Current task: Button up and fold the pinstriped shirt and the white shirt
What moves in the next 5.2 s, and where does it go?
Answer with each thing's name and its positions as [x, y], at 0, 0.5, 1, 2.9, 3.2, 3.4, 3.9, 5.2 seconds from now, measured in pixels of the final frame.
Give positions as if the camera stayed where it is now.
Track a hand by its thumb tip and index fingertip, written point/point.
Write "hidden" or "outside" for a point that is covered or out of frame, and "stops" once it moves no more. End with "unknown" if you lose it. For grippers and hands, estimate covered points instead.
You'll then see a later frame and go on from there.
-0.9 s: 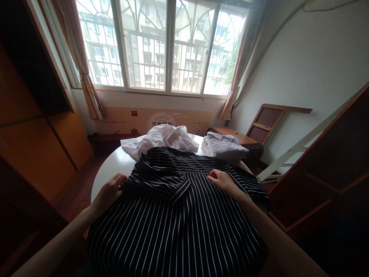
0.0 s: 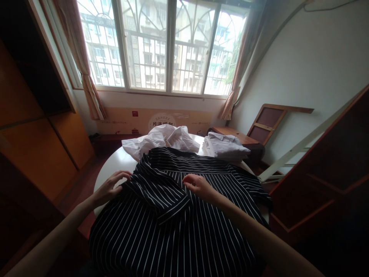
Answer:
left hand: [120, 186]/[130, 180] [145, 164]/[150, 167] [147, 155]/[146, 158] [147, 149]/[147, 155] [142, 145]/[141, 146] [141, 146]/[139, 146] [137, 157]/[133, 164] [132, 178]/[133, 174]
right hand: [185, 184]/[182, 185] [180, 194]/[184, 194] [181, 184]/[186, 185] [184, 195]/[183, 190] [181, 193]/[181, 188] [178, 189]/[180, 185] [177, 187]/[180, 184] [189, 196]/[185, 184]

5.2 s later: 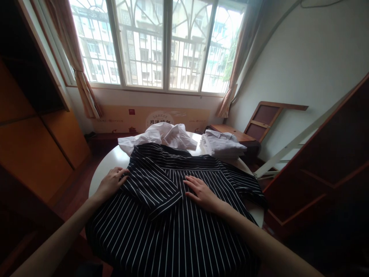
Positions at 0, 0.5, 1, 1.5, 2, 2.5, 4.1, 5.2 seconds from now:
left hand: [128, 177]/[129, 173] [154, 165]/[153, 156] [156, 168]/[154, 161] [155, 168]/[153, 162] [158, 167]/[161, 164] [172, 175]/[169, 178] [172, 178]/[173, 179] [140, 153]/[138, 155]
right hand: [186, 194]/[182, 182] [216, 176]/[215, 171] [255, 200]/[255, 192] [251, 185]/[253, 175] [222, 201]/[217, 192] [237, 195]/[233, 193] [198, 179]/[198, 171] [209, 161]/[212, 164]

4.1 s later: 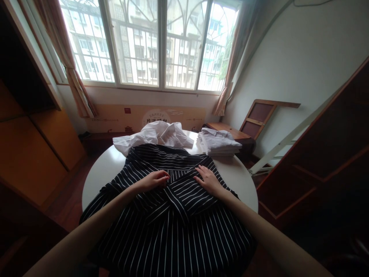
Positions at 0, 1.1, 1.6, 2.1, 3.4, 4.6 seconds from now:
black pinstriped shirt: [170, 206] [168, 204] [168, 204] [168, 199] [164, 179] [165, 189]
left hand: [168, 177]/[169, 178] [135, 153]/[133, 154] [129, 147]/[132, 149] [132, 146]/[127, 144] [151, 137]/[149, 132] [175, 171]/[174, 163]
right hand: [194, 177]/[195, 169] [205, 158]/[209, 162] [201, 155]/[201, 153] [198, 151]/[201, 149] [183, 138]/[183, 135] [179, 161]/[184, 154]

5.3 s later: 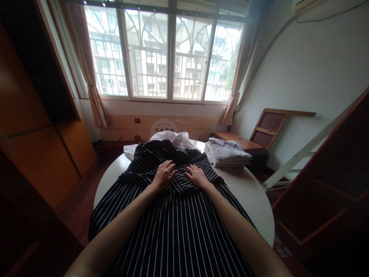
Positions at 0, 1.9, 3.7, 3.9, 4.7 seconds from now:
black pinstriped shirt: [171, 199] hidden [173, 208] [173, 209] [166, 214]
right hand: [185, 173]/[186, 167] [185, 173]/[187, 167] [213, 172]/[212, 168] [215, 174]/[212, 170] [198, 173]/[198, 164]

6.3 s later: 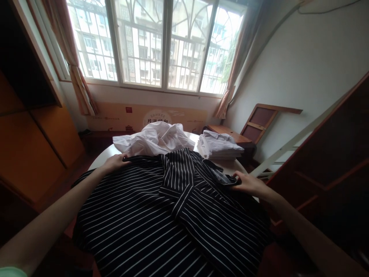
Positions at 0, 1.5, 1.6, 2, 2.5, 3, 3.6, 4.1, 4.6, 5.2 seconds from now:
black pinstriped shirt: [164, 204] [160, 196] [160, 193] [160, 184] stops
left hand: [131, 164]/[127, 162] [97, 141]/[97, 144] unknown
right hand: [228, 185]/[230, 178] [203, 144]/[204, 141] [206, 142]/[206, 140] [208, 142]/[209, 139] [207, 148]/[206, 144] [211, 190]/[213, 182] [246, 179]/[248, 175] [222, 181]/[221, 174] [214, 231]/[216, 227] [239, 247]/[220, 238]

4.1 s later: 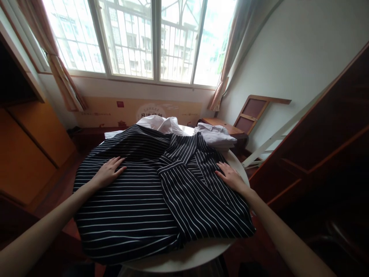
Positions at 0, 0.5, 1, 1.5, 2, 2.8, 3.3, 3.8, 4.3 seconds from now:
black pinstriped shirt: [156, 181] [156, 181] [156, 179] [155, 184] [155, 181] [160, 174] stops
left hand: [125, 167]/[125, 158] [158, 254]/[162, 237] [119, 226]/[136, 220] unknown
right hand: [216, 171]/[216, 164] [210, 216]/[211, 213] [231, 228]/[215, 222] [261, 226]/[244, 222] [249, 192]/[248, 190] [229, 171]/[231, 172] [235, 182]/[238, 186] [238, 184]/[241, 189] [238, 184]/[240, 189]

